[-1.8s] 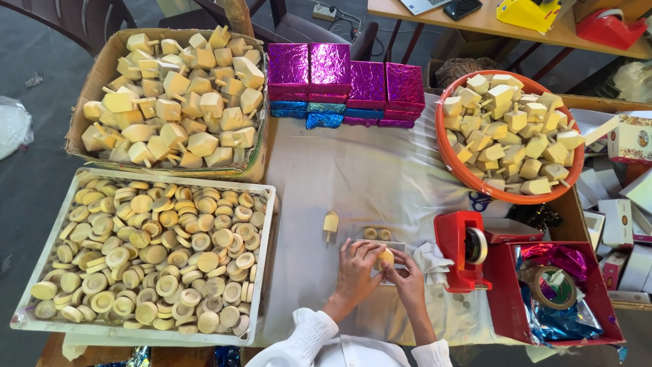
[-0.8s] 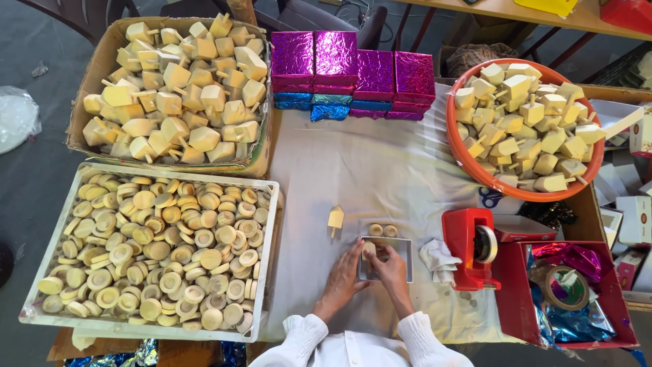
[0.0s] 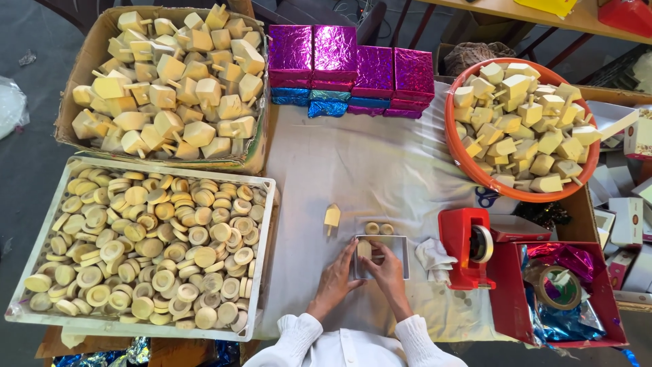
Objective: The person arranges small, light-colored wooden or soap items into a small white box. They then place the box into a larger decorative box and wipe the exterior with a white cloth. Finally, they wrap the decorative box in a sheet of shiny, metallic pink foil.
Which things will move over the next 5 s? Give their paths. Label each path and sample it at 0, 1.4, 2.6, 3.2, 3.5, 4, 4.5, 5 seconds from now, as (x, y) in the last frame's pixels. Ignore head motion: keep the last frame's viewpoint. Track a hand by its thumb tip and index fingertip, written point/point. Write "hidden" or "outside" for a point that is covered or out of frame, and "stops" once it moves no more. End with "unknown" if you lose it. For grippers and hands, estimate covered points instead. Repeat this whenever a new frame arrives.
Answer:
wooden spinning top: (331, 217) (358, 230) (389, 256) (400, 261) (401, 260) (402, 259) (410, 258) (410, 258)
left hand: (367, 283)/(354, 239) (358, 237)/(345, 212) (381, 260)/(386, 236) (373, 260)/(370, 233) (377, 263)/(373, 232) (376, 259)/(373, 232) (372, 223)/(374, 219) (372, 225)/(383, 223)
right hand: (360, 258)/(372, 241) (399, 257)/(401, 249) (390, 271)/(396, 249) (394, 271)/(411, 260) (396, 266)/(405, 247) (396, 259)/(404, 245) (402, 225)/(396, 217) (401, 233)/(390, 223)

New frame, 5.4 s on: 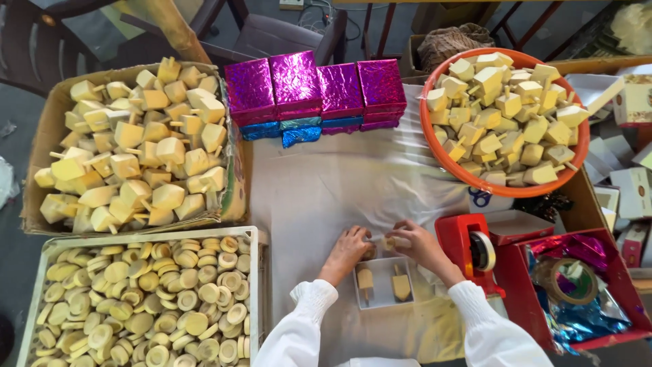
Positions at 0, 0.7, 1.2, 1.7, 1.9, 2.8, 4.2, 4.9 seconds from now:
round wooden disc: (369, 249) (356, 251) (373, 268) (382, 267) (382, 267) (372, 255) stops
round wooden disc: (389, 243) (382, 286) (378, 278) stops
small white box: (383, 282) (383, 282) (383, 282) (383, 282) (383, 282) (378, 274) (384, 264) (384, 264)
left hand: (360, 250)/(370, 247) (355, 260)/(351, 243) (371, 276)/(367, 259) (379, 273)/(379, 263) (380, 273)/(379, 263) (354, 276)/(346, 262) (316, 282)/(324, 282) (393, 263)/(391, 251)
right hand: (395, 251)/(387, 238) (387, 294)/(381, 281) (393, 287)/(393, 270) (407, 277)/(408, 265) (405, 276)/(406, 264) (402, 272)/(406, 260) (403, 280)/(405, 270) (594, 269)/(597, 262)

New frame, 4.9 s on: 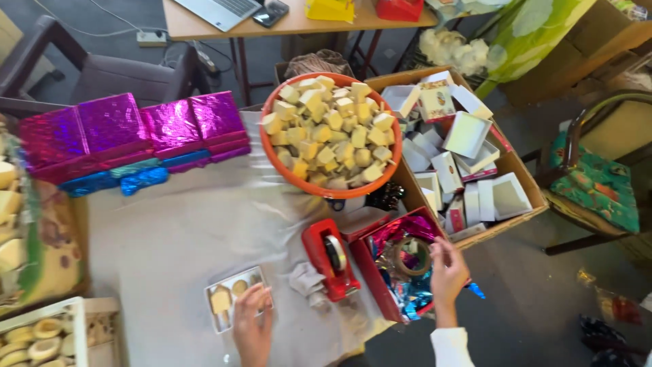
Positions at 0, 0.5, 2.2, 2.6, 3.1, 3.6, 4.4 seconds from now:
decorative floral box lid: (436, 101) (436, 101) (454, 103) (451, 132) (236, 356) (223, 344) (205, 327)
white cloth: (307, 281) (307, 281) (307, 281) (307, 281) (307, 281) (307, 281) (313, 303)
left hand: (266, 299)/(258, 289) (315, 319)/(317, 311) (295, 330)/(298, 324) (299, 337)/(297, 326) (218, 362)/(243, 340) (236, 355)/(233, 339) (194, 354)/(199, 343)
right hand: (435, 245)/(437, 238) (461, 198)/(461, 195) (474, 114)/(467, 116) (483, 146)/(480, 137) (292, 347)/(278, 336) (271, 366)/(258, 346) (316, 312)/(312, 293)

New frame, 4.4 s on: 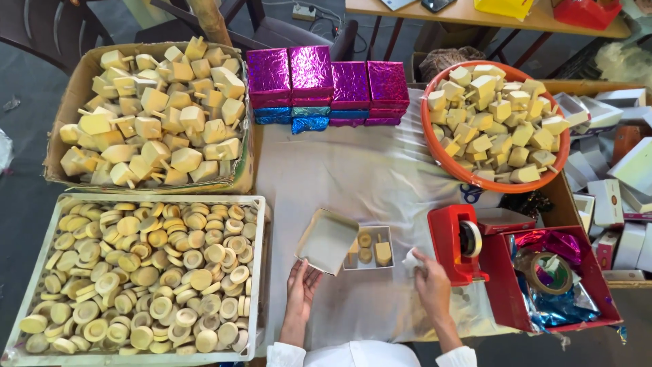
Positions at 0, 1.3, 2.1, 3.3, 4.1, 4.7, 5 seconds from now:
decorative floral box lid: (327, 242) (367, 288) (370, 271) (363, 226) (361, 225) (363, 225) (366, 221)
white cloth: (413, 261) (413, 278) (418, 270) (394, 239) (390, 232) (393, 236) hidden
left hand: (305, 263)/(307, 258) (335, 286)/(338, 278) (337, 270)/(338, 258) (340, 239)/(335, 242) (338, 215)/(324, 210) (340, 212)/(332, 209) (365, 244)/(346, 200)
right hand: (414, 269)/(415, 251) (420, 271)/(418, 265) (422, 266)/(421, 244) (389, 223)/(392, 219) (383, 217)/(386, 214) (388, 220)/(392, 212) (385, 249)/(392, 206)

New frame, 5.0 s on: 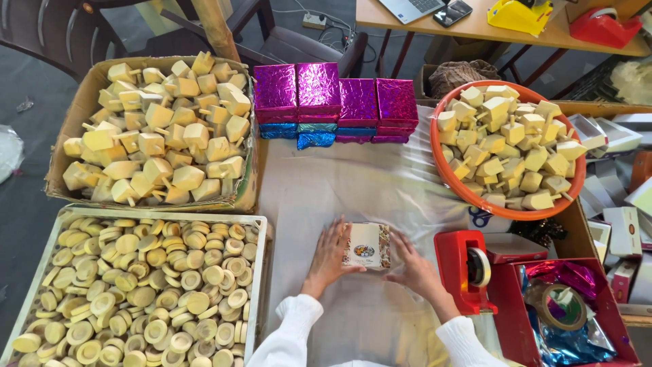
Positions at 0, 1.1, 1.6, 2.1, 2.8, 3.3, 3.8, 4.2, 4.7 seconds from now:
decorative floral box lid: (366, 246) (373, 260) stops
white cloth: hidden hidden hidden (373, 256) (361, 243) (370, 261) (353, 262) (375, 245) (354, 268)
left hand: (364, 268)/(346, 221) (367, 281)/(367, 237) (365, 282)/(364, 238) (374, 285)/(362, 240) (370, 280)/(338, 243) (372, 281)/(338, 241) (361, 270)/(340, 241) (372, 283)/(337, 242) (364, 280)/(340, 244)
right hand: (385, 276)/(394, 230) (384, 288)/(387, 237) (383, 293)/(390, 241) (371, 269)/(371, 251) (361, 257)/(361, 237) (378, 272)/(373, 254) (360, 273)/(355, 252) (380, 260)/(375, 238) (365, 282)/(355, 265)

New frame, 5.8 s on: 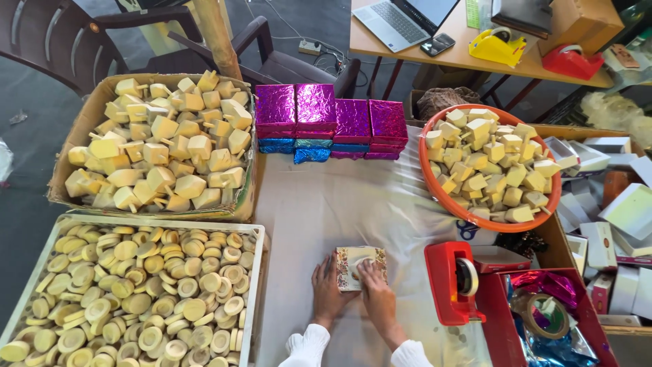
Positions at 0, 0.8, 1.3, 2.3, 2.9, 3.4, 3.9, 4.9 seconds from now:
white cloth: (361, 266) (368, 261) (353, 271) (347, 273) (361, 255) (372, 275) (371, 257) (354, 262)
right hand: (365, 281)/(360, 263) (370, 277)/(363, 262) (360, 284)/(350, 267) (352, 287)/(345, 271) (364, 271)/(356, 252) (375, 290)/(369, 272) (373, 274)/(368, 256) (360, 280)/(351, 259)

